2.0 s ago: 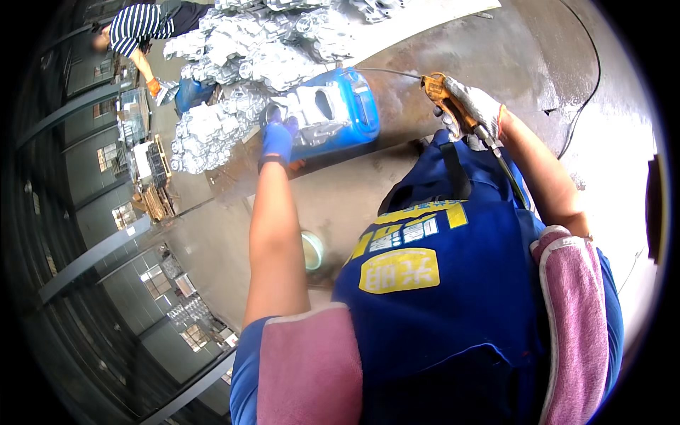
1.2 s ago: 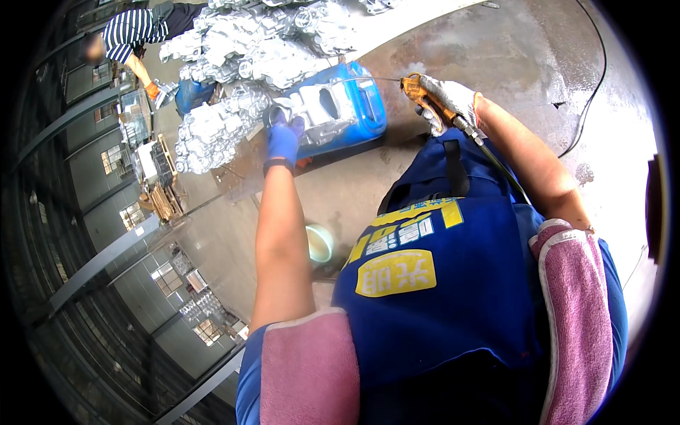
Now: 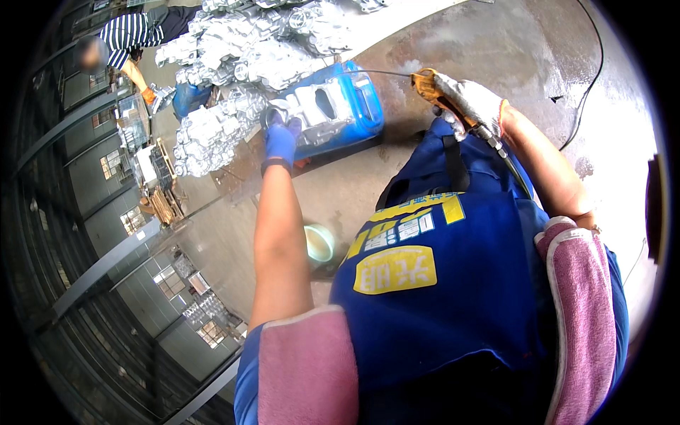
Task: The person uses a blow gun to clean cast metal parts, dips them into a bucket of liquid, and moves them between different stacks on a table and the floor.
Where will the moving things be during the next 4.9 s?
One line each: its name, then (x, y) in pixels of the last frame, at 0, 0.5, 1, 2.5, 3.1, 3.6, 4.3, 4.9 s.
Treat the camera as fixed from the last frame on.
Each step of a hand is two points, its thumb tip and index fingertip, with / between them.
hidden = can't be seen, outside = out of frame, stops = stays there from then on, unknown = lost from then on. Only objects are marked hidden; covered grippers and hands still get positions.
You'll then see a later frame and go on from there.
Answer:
orange air blow gun: (440, 93) (449, 124) (442, 125) (428, 102) (418, 108) (431, 133) (445, 98) (436, 115)
left hand: (299, 121)/(280, 114) (297, 122)/(279, 112) (299, 121)/(276, 113) (301, 122)/(278, 115) (293, 102)/(287, 111) (286, 102)/(277, 111) (309, 122)/(298, 109) (298, 142)/(288, 127)
right hand: (438, 90)/(444, 114) (448, 105)/(445, 133) (441, 109)/(440, 135) (423, 89)/(433, 119) (414, 96)/(429, 130) (428, 134)/(437, 136) (447, 82)/(438, 108) (436, 96)/(432, 123)

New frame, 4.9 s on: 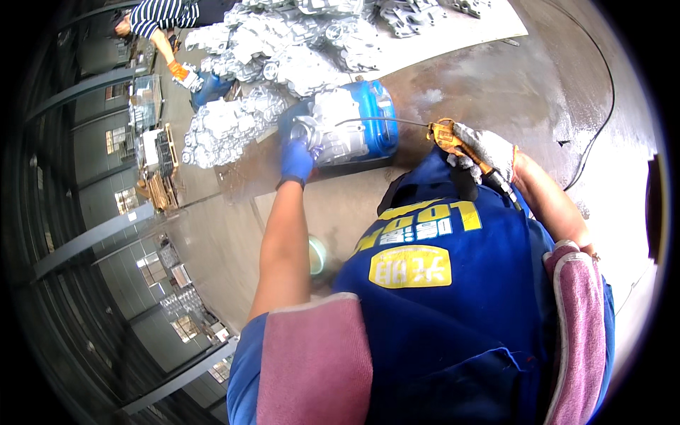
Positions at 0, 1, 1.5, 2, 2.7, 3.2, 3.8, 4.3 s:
orange air blow gun: (455, 142) (438, 147) (449, 154) (445, 156) (437, 158) (442, 144) (437, 141) (435, 141)
right hand: (458, 125)/(450, 149) (436, 128)/(432, 148) (447, 137)/(444, 158) (445, 140)/(442, 160) (437, 143)/(430, 158) (442, 128)/(438, 156) (436, 124)/(427, 144) (433, 125)/(422, 142)

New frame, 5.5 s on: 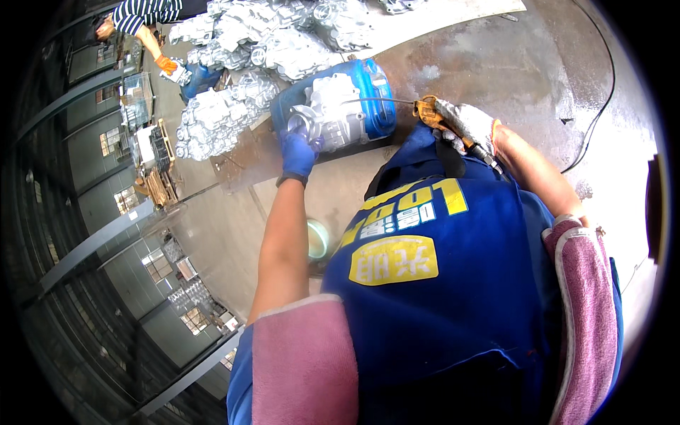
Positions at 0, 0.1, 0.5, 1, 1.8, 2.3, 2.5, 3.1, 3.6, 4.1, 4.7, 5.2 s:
orange air blow gun: (440, 117) (440, 116) (437, 116) (435, 109) (432, 115) (419, 123) (438, 108) (438, 125) (440, 111) (484, 62) (463, 63) (389, 76)
silver cast metal housing: (328, 113) (329, 112) (328, 113) (330, 112) (303, 122) (312, 114) (323, 113) (325, 112) (322, 115) (334, 105) (303, 121) (309, 124)
left hand: (319, 139)/(307, 123) (319, 139)/(307, 124) (321, 140)/(308, 123) (322, 134)/(304, 118) (272, 147)/(274, 140) (292, 142)/(286, 129) (313, 130)/(302, 119) (320, 119)/(308, 112) (288, 130)/(284, 126) (302, 114)/(304, 111) (346, 93)/(336, 94) (299, 120)/(281, 128)
right hand: (436, 102)/(440, 127) (437, 101)/(439, 126) (434, 101)/(434, 124) (432, 91)/(432, 121) (434, 110)/(444, 134) (415, 113)/(435, 140) (438, 100)/(444, 127) (432, 114)/(445, 145) (438, 96)/(434, 116) (474, 44)/(484, 74) (451, 49)/(464, 74) (374, 71)/(401, 87)

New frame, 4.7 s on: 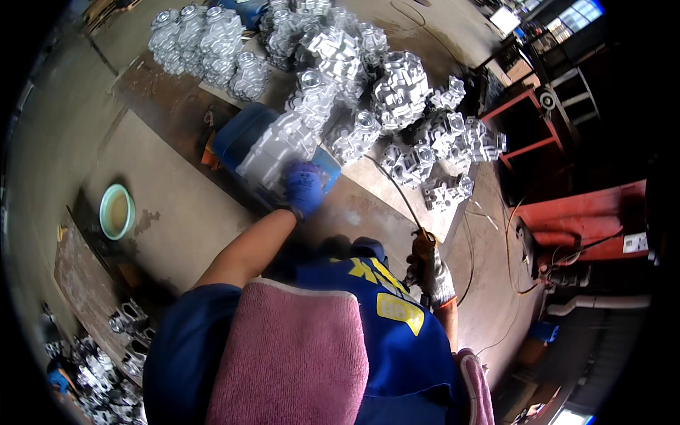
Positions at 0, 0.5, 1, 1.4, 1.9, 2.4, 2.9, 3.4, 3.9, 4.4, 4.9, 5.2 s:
orange air blow gun: (426, 255) (410, 231) (409, 227) (407, 247) (403, 234) (405, 256) (396, 249) (408, 258) (409, 257) (406, 267) (408, 267) (412, 251)
silver cast metal housing: (278, 155) (299, 172) (302, 164) (289, 152) (284, 150) (291, 152) (288, 153) stops
left hand: (328, 183)/(321, 174) (298, 161)/(278, 144) (271, 139)/(268, 148) (255, 132)/(248, 141) (252, 132)/(245, 141) (253, 138)/(251, 136) (252, 140)/(252, 138) (244, 141)/(245, 132) (255, 139)/(251, 140) (261, 134)/(257, 143) (259, 135)/(254, 148) (255, 134)/(255, 141)
right hand: (433, 246)/(416, 258) (416, 225)/(400, 238) (412, 211)/(396, 226) (414, 231)/(397, 236) (413, 217)/(392, 219) (409, 243)/(397, 243) (407, 236)/(388, 238) (418, 247)/(397, 247) (420, 243)/(398, 247) (417, 256)/(397, 259) (420, 258)/(399, 262) (421, 246)/(401, 264)

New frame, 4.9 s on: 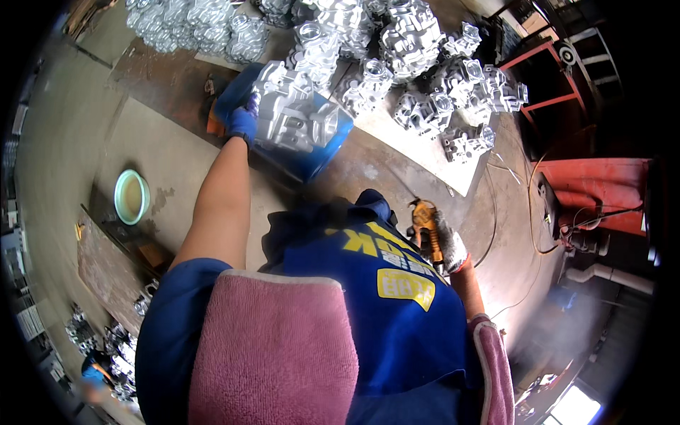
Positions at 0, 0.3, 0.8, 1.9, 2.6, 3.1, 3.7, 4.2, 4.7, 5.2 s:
orange air blow gun: (427, 224) (430, 208) (423, 208) (421, 214) (419, 224) (424, 219) (420, 217) (432, 238) (414, 187) (398, 218)
silver cast metal housing: (291, 110) (289, 112) (286, 111) (283, 111) (281, 110) (287, 112) (286, 110) (301, 119) (317, 92) (328, 98)
left hand: (258, 96)/(255, 110) (254, 96)/(255, 103) (252, 97)/(251, 105) (245, 97)/(248, 101) (242, 97)/(245, 101) (244, 96)/(247, 99) (254, 99)/(252, 108) (269, 137)/(276, 135) (302, 95)/(306, 89) (319, 97)/(317, 89)
right hand: (440, 214)/(418, 219) (440, 202)/(420, 221) (431, 201)/(416, 223) (424, 201)/(409, 202) (424, 218)/(411, 214) (440, 204)/(414, 213) (433, 204)/(413, 224) (447, 225)/(422, 240) (424, 181)/(403, 200) (410, 205)/(392, 215)

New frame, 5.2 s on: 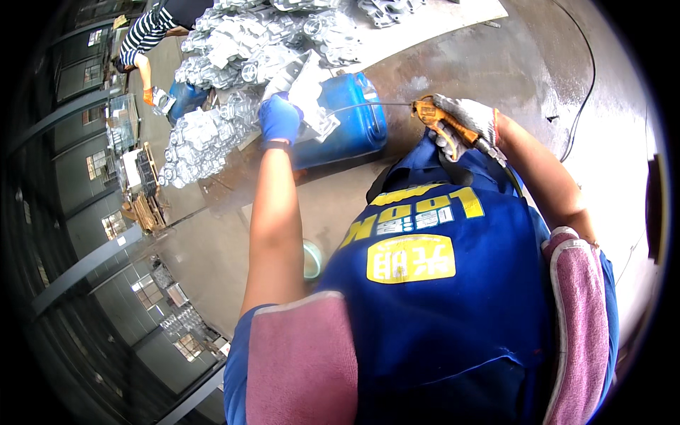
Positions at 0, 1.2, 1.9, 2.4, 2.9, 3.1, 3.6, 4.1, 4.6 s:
orange air blow gun: (440, 120) (434, 136) (437, 132) (427, 131) (481, 126) (456, 125) (453, 125) (455, 110) (466, 103)
silver cast metal housing: (302, 98) (301, 99) (303, 100) (302, 101) (352, 99) (361, 106) (358, 106) (353, 94) (352, 94)
left hand: (295, 106)/(289, 102) (291, 103)/(286, 101) (290, 105)/(285, 102) (292, 107)/(287, 104) (353, 135)/(354, 135) (363, 143)/(366, 142) (359, 138)/(361, 139) (344, 121)/(344, 121) (345, 122)/(344, 123)
right hand: (437, 98)/(432, 124) (430, 114)/(425, 137) (434, 114)/(430, 139) (424, 112)/(423, 136) (484, 112)/(471, 136) (453, 110)/(447, 135) (448, 108)/(444, 135) (452, 103)/(459, 130) (463, 110)/(474, 125)

